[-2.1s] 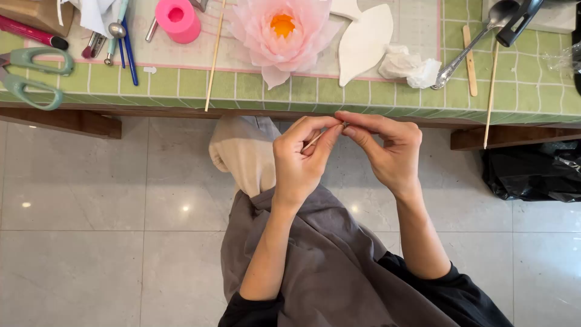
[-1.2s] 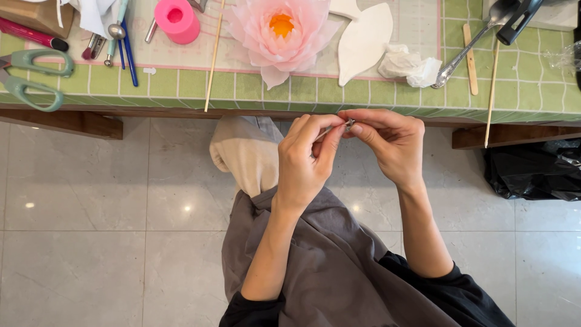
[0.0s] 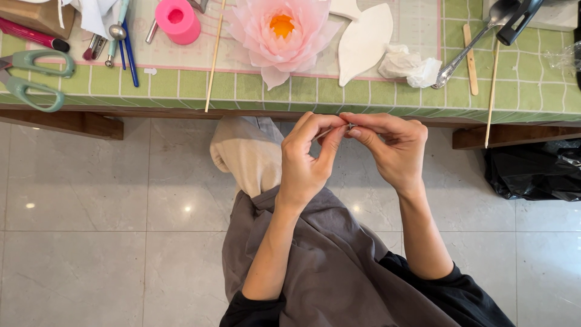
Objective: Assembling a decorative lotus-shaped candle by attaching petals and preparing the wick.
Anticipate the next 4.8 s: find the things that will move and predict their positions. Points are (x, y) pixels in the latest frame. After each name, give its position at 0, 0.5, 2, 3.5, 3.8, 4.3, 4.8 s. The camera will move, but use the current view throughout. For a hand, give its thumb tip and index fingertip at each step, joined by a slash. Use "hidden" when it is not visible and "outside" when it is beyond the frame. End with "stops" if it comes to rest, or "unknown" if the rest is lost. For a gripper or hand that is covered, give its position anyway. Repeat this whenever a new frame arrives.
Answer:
white candle wick with metal tab: (330, 131) (335, 130) (353, 115) (359, 133) stops
left hand: (342, 127)/(342, 124) (346, 129)/(345, 125) (340, 129)/(335, 115) (358, 140)/(359, 125) (358, 140)/(361, 126) stops
right hand: (352, 128)/(351, 113) (359, 126)/(356, 112) (396, 101)/(393, 97) (367, 138)/(362, 130) stops

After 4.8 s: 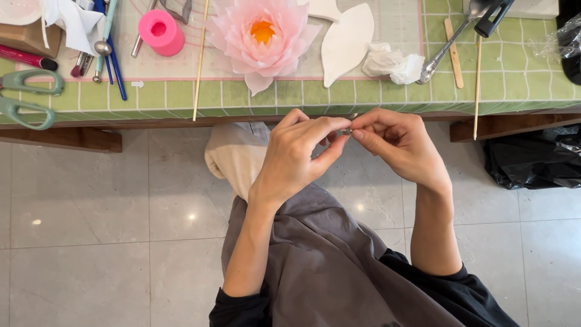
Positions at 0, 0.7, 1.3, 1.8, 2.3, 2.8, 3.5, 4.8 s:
white candle wick with metal tab: (350, 132) (356, 130) (373, 133) (413, 124) outside outside outside outside
left hand: (347, 139)/(348, 123) (350, 139)/(351, 121) (356, 139)/(362, 121) (394, 131)/(405, 110) outside outside outside outside
right hand: (358, 135)/(353, 131) (363, 134)/(360, 130) (368, 135)/(367, 130) (407, 129)/(406, 118) outside outside outside outside

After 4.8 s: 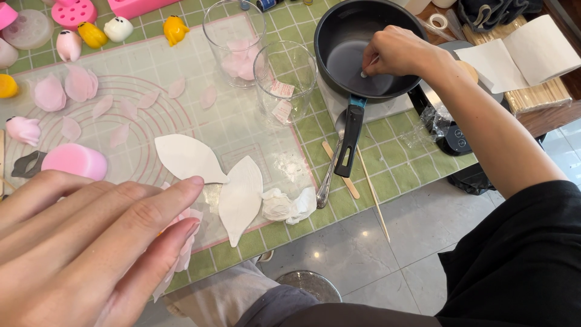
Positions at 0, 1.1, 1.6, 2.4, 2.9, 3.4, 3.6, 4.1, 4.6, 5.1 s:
white candle wick with metal tab: (366, 72) (376, 58) (370, 61) (370, 48) (361, 62) stops
left hand: (180, 217)/(187, 181) (173, 224)/(184, 186) (180, 225)/(186, 191) (271, 217)/(272, 194) (260, 228)/(262, 204) (258, 233)/(261, 208) stops
right hand: (369, 73)/(368, 67) (382, 59)/(379, 56) (373, 61)/(376, 57) (377, 43)/(375, 36) (366, 59)/(368, 54) (366, 65)/(369, 59) (365, 66)/(369, 59) (374, 61)/(372, 54) (373, 60)/(373, 58) (370, 63)/(371, 59)

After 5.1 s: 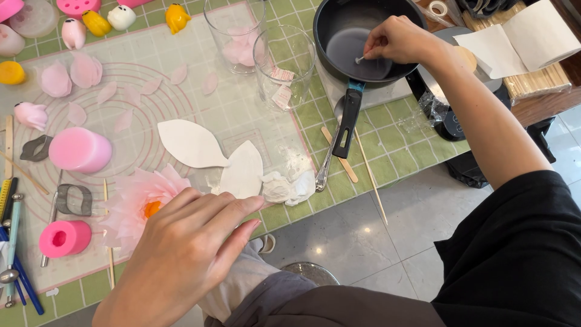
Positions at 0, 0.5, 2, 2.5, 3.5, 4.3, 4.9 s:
white candle wick with metal tab: (362, 58) (362, 62) (368, 59) (368, 57) (370, 52) (360, 60) (297, 171)
left hand: (253, 227)/(257, 203) (255, 228)/(261, 203) (248, 230)/(254, 205) (248, 232)/(253, 206) (237, 240)/(237, 215) (253, 238)/(252, 217) (263, 220)/(255, 205)
right hand: (369, 56)/(370, 52) (371, 59)/(369, 54) (373, 59)/(373, 54) (374, 49)/(373, 47) (377, 46)/(379, 36) (372, 55)/(385, 47) (303, 168)/(309, 154)

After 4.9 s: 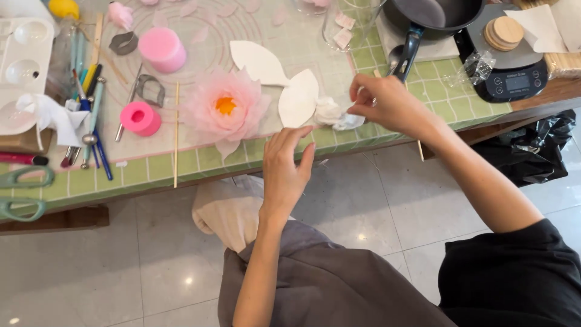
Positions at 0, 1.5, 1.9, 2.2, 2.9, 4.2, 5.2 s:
white candle wick with metal tab: (345, 114) (358, 97) (356, 110) (348, 119) (306, 114) (315, 116) (320, 120)
crumpled white tissue: (337, 114) (327, 103) (339, 116) (343, 108) (352, 106) (360, 129) (290, 114)
left hand: (312, 144)/(310, 128) (328, 104)/(316, 105) (359, 137)/(351, 129) (354, 135)/(350, 134) (311, 140)/(316, 136) (303, 122)/(309, 119) (317, 125)/(318, 124)
right hand: (351, 111)/(359, 100) (370, 96)/(378, 89) (364, 95)/(357, 96) (358, 111)/(348, 111) (344, 121)/(341, 114) (368, 122)/(363, 103) (324, 121)/(321, 97)

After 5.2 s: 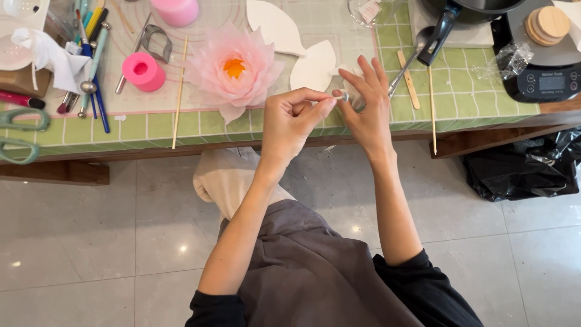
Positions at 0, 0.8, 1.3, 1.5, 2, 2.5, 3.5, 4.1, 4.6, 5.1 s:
white candle wick with metal tab: (336, 97) (295, 137) (298, 132) (299, 130) (344, 91) (300, 58) (278, 92) (271, 76) (354, 77) (323, 65)
pink lotus candle: (234, 70) (234, 70) (234, 70) (234, 70) (234, 70) (240, 63) (242, 67) (248, 76) stops
left hand: (331, 101)/(333, 101) (290, 134)/(280, 115) (300, 135)/(291, 121) (223, 131)/(209, 116) (181, 103)/(174, 95) (185, 79)/(184, 73) (220, 80)/(203, 60) (221, 84)/(213, 69) stops
right hand: (339, 99)/(341, 73) (304, 143)/(298, 120) (303, 133)/(299, 129) (316, 125)/(308, 117) (342, 98)/(343, 92) (298, 64)/(294, 69) (285, 98)/(282, 99) (279, 93)/(276, 95) (353, 73)/(351, 83) (331, 75)/(339, 86)

